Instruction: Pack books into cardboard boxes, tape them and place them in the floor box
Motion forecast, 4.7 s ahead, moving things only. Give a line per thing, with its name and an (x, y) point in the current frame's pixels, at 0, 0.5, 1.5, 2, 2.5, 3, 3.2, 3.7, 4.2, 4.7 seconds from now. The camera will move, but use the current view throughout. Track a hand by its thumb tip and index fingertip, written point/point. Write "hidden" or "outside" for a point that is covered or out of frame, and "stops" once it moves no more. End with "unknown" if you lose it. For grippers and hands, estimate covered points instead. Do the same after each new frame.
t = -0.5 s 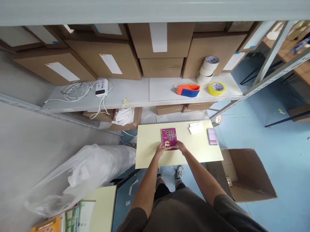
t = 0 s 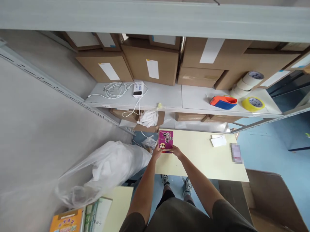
orange and blue tape dispenser: (223, 102) (223, 102) (221, 100) (219, 103) (218, 131) (218, 153) (221, 159) (228, 162) stops
left hand: (164, 148)/(161, 142) (168, 145)/(167, 137) (208, 131)/(202, 122) (199, 137)/(195, 128) (196, 146)/(195, 136) (198, 160)/(196, 150) (203, 165)/(201, 156) (198, 165)/(194, 156) (145, 177)/(139, 168) (100, 185)/(96, 179)

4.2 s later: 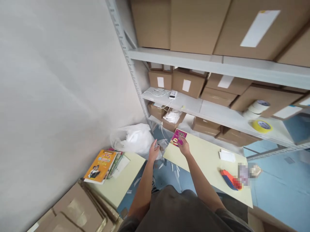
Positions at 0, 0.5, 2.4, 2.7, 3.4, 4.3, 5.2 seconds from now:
left hand: (160, 144)/(157, 139) (130, 142)/(128, 138) (126, 141)/(125, 136) (130, 137)/(126, 132) (114, 144)/(116, 145) (124, 145)/(123, 142) (127, 147)/(129, 144)
right hand: (179, 142)/(178, 136) (141, 141)/(141, 135) (141, 122)/(142, 122) (139, 124)/(140, 125) (134, 138)/(135, 139) (136, 130)/(137, 129) (141, 142)/(143, 140)

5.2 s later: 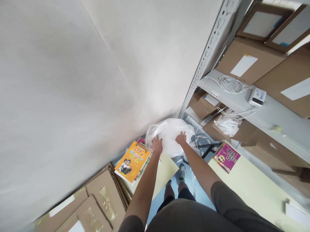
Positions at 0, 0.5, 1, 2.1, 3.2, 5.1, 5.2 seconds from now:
long white foam sheet: hidden (169, 137) (165, 130) (165, 138) (250, 185) (263, 194) (263, 195)
left hand: (161, 144)/(162, 140) (158, 145)/(162, 140) (158, 146)/(160, 141) (162, 145)/(158, 138) (246, 191)/(236, 183) (251, 172)/(239, 167) (252, 174)/(241, 167)
right hand: (175, 141)/(177, 139) (176, 138)/(176, 137) (175, 134)/(179, 133) (173, 143)/(174, 136) (282, 209)/(267, 197) outside outside/(305, 231)

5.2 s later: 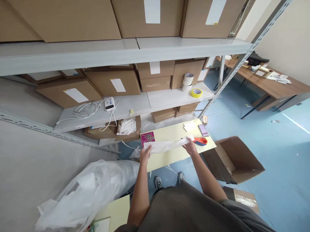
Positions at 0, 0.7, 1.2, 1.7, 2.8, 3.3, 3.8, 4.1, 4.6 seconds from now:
magenta book: (148, 138) (148, 138) (148, 138) (148, 138) (148, 142) (142, 144) (158, 147) (162, 147) (161, 147)
long white foam sheet: (168, 145) (171, 149) (173, 149) (173, 150) (179, 144) stops
left hand: (151, 145)/(150, 146) (158, 151)/(157, 154) (159, 152)/(159, 153) (164, 146)/(163, 147) (146, 153)/(145, 151) (138, 152)/(138, 154) (154, 155)/(153, 157) (159, 156)/(157, 155) (159, 152)/(158, 154)
right hand: (187, 139)/(186, 138) (188, 144)/(191, 143) (188, 146)/(189, 144) (181, 155)/(177, 149) (154, 151)/(152, 146) (148, 151)/(147, 146) (163, 150)/(163, 150) (166, 152)/(167, 147) unknown

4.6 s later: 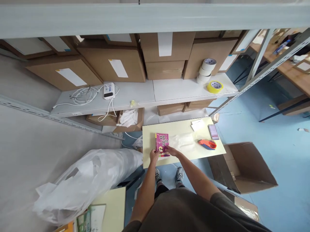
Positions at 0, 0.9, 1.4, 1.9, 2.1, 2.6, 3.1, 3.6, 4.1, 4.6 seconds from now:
magenta book: (163, 144) (174, 144) (166, 146) (172, 140) (175, 144) (167, 143) (150, 136) (148, 137) (153, 139) (153, 139)
long white foam sheet: (181, 141) (177, 143) (171, 145) (173, 141) (175, 144) (168, 144) (150, 137) (149, 138) (153, 140) (153, 140)
left hand: (160, 150)/(159, 152) (175, 154)/(174, 149) (164, 152)/(162, 150) (179, 147)/(174, 144) (184, 147)/(179, 146) (163, 147)/(162, 144) unknown

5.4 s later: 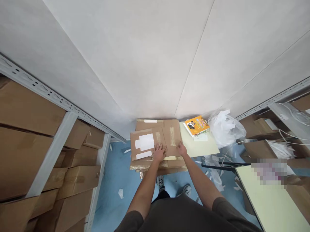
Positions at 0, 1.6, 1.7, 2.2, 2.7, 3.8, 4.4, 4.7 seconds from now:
flattened cardboard box: (156, 142) (290, 170) (268, 161) outside outside outside outside outside

